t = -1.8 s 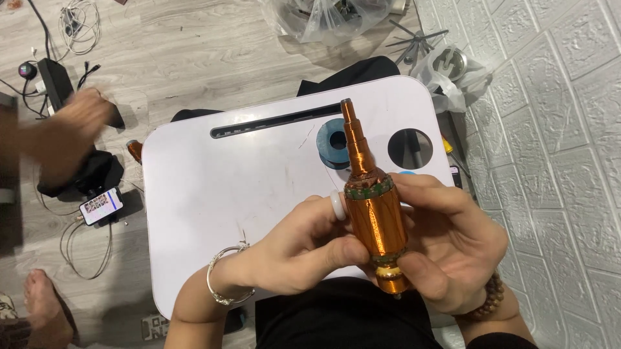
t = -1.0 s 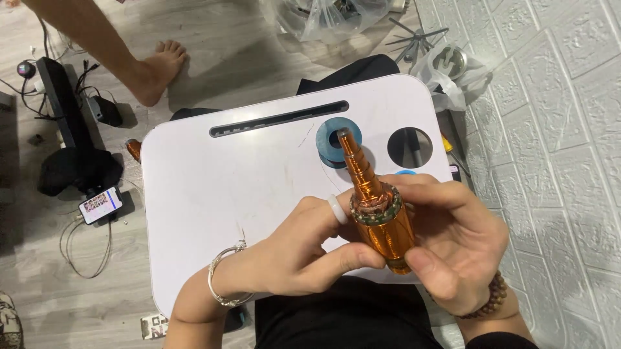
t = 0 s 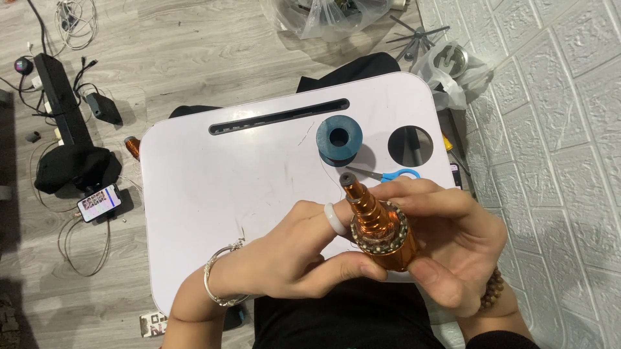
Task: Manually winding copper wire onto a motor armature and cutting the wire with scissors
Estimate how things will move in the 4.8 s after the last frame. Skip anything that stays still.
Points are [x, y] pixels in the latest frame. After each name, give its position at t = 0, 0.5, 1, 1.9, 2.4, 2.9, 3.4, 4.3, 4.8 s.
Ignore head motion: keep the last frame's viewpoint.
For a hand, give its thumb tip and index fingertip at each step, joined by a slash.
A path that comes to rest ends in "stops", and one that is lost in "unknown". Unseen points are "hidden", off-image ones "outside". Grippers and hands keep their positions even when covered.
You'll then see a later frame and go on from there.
copper-wound motor armature: [380, 231] [379, 240] [379, 246] [382, 228] [385, 219] [385, 218] [386, 221] [393, 219] [396, 218]
left hand: [373, 279]/[386, 234] [370, 284]/[377, 250] [369, 286]/[379, 258] [373, 285]/[392, 230] [372, 276]/[393, 240] [371, 269]/[393, 245] [374, 274]/[394, 248] [367, 263]/[400, 238] [372, 271]/[398, 237]
right hand: [414, 267]/[402, 208] [415, 275]/[400, 220] [414, 280]/[402, 225] [414, 271]/[404, 211] [415, 259]/[414, 207] [414, 256]/[417, 206] [415, 255]/[419, 209] [420, 236]/[421, 204] [423, 234]/[420, 206]

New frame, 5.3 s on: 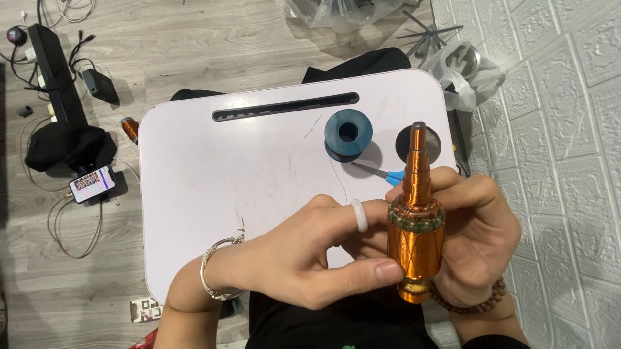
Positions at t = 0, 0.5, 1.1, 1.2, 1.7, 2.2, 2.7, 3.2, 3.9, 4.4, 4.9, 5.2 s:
copper-wound motor armature: [416, 224] [411, 228] [415, 219] [417, 219] [405, 225] [403, 230] [406, 228] [406, 213] [388, 182] [397, 125] [403, 115] [409, 118]
left hand: [391, 276]/[418, 248] [389, 279]/[416, 251] [386, 275]/[422, 241] [386, 276]/[421, 238] [389, 275]/[411, 256] [382, 273]/[418, 255] [382, 269]/[421, 247] [380, 260]/[425, 229] [375, 236]/[400, 178] [362, 192]/[366, 171] [361, 214]/[361, 211] [364, 218]/[355, 215]
right hand: [442, 237]/[438, 207] [438, 246]/[436, 206] [443, 229]/[428, 195] [445, 231]/[430, 195] [432, 246]/[433, 199] [437, 255]/[440, 208] [441, 250]/[444, 209] [400, 323]/[421, 258] [408, 253]/[445, 184] [422, 175]/[403, 134] [412, 170]/[413, 129] [413, 172]/[423, 126]

